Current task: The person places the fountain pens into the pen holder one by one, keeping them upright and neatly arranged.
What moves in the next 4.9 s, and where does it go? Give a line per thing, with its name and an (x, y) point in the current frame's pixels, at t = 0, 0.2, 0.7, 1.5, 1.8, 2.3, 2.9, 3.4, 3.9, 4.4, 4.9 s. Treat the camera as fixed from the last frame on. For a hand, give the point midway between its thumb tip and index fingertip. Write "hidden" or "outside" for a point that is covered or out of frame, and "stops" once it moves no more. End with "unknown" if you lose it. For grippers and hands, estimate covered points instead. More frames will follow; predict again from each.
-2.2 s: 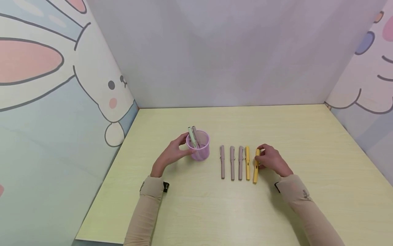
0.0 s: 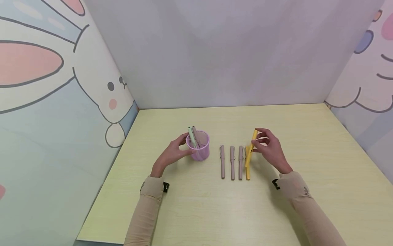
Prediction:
yellow fountain pen: (251, 149) (248, 148) (242, 144) (232, 140) (228, 139) (223, 137) (218, 133) (214, 131) (211, 130) (208, 131) (202, 138)
right hand: (256, 135) (252, 135) (247, 132) (235, 127) (232, 126) (228, 123) (223, 120) (218, 119) (216, 117) (212, 120) (216, 122)

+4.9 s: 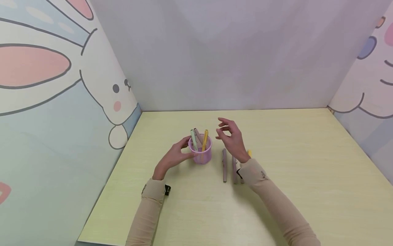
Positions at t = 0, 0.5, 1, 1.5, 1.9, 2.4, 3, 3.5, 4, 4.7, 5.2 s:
yellow fountain pen: (250, 153) (250, 153) (250, 153) (250, 153) (250, 153) (250, 153) (250, 153) (250, 153) (250, 153) (249, 167) (249, 169)
right hand: (218, 125) (229, 127) (239, 130) (245, 135) (250, 139) (254, 145) (254, 151) (252, 154) (250, 155) stops

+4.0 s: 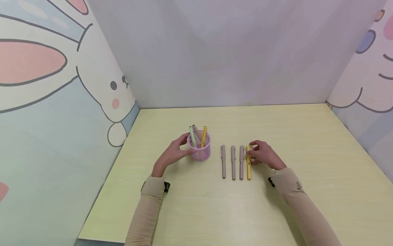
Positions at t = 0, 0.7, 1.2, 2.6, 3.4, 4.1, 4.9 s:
yellow fountain pen: (249, 163) (249, 161) (248, 163) (250, 165) (251, 162) (253, 157) (249, 150)
right hand: (249, 150) (248, 152) (248, 153) (249, 154) (252, 147) (253, 139) (249, 134)

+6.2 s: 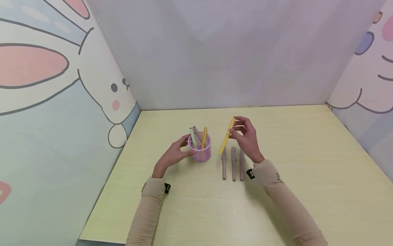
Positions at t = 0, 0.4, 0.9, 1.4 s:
yellow fountain pen: hidden (222, 133) (217, 130) (211, 134)

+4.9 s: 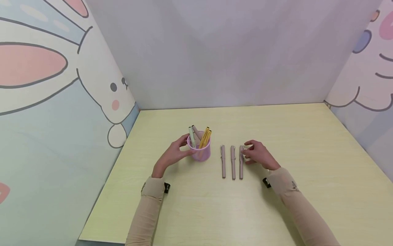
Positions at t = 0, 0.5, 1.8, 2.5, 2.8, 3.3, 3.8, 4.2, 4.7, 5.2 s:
grayish-mauve fountain pen: (241, 163) (242, 162) (242, 162) (243, 162) (243, 160) (241, 152) (238, 145) (236, 141) (230, 139) (223, 134)
right hand: (244, 149) (243, 150) (242, 152) (244, 151) (244, 148) (244, 140) (242, 132) (239, 129) (234, 127) (228, 123)

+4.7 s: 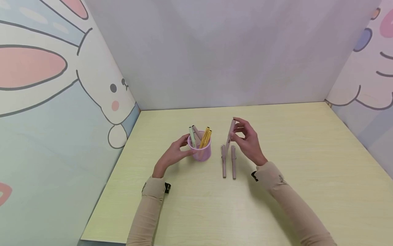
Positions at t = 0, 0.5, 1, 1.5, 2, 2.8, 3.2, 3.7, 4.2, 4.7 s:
grayish-mauve fountain pen: (229, 139) (222, 134) (217, 131) (213, 130) (195, 144) stops
right hand: (233, 127) (227, 123) (222, 121) (219, 121) (220, 125) (233, 130) (237, 134) (240, 139) (240, 143) (239, 146)

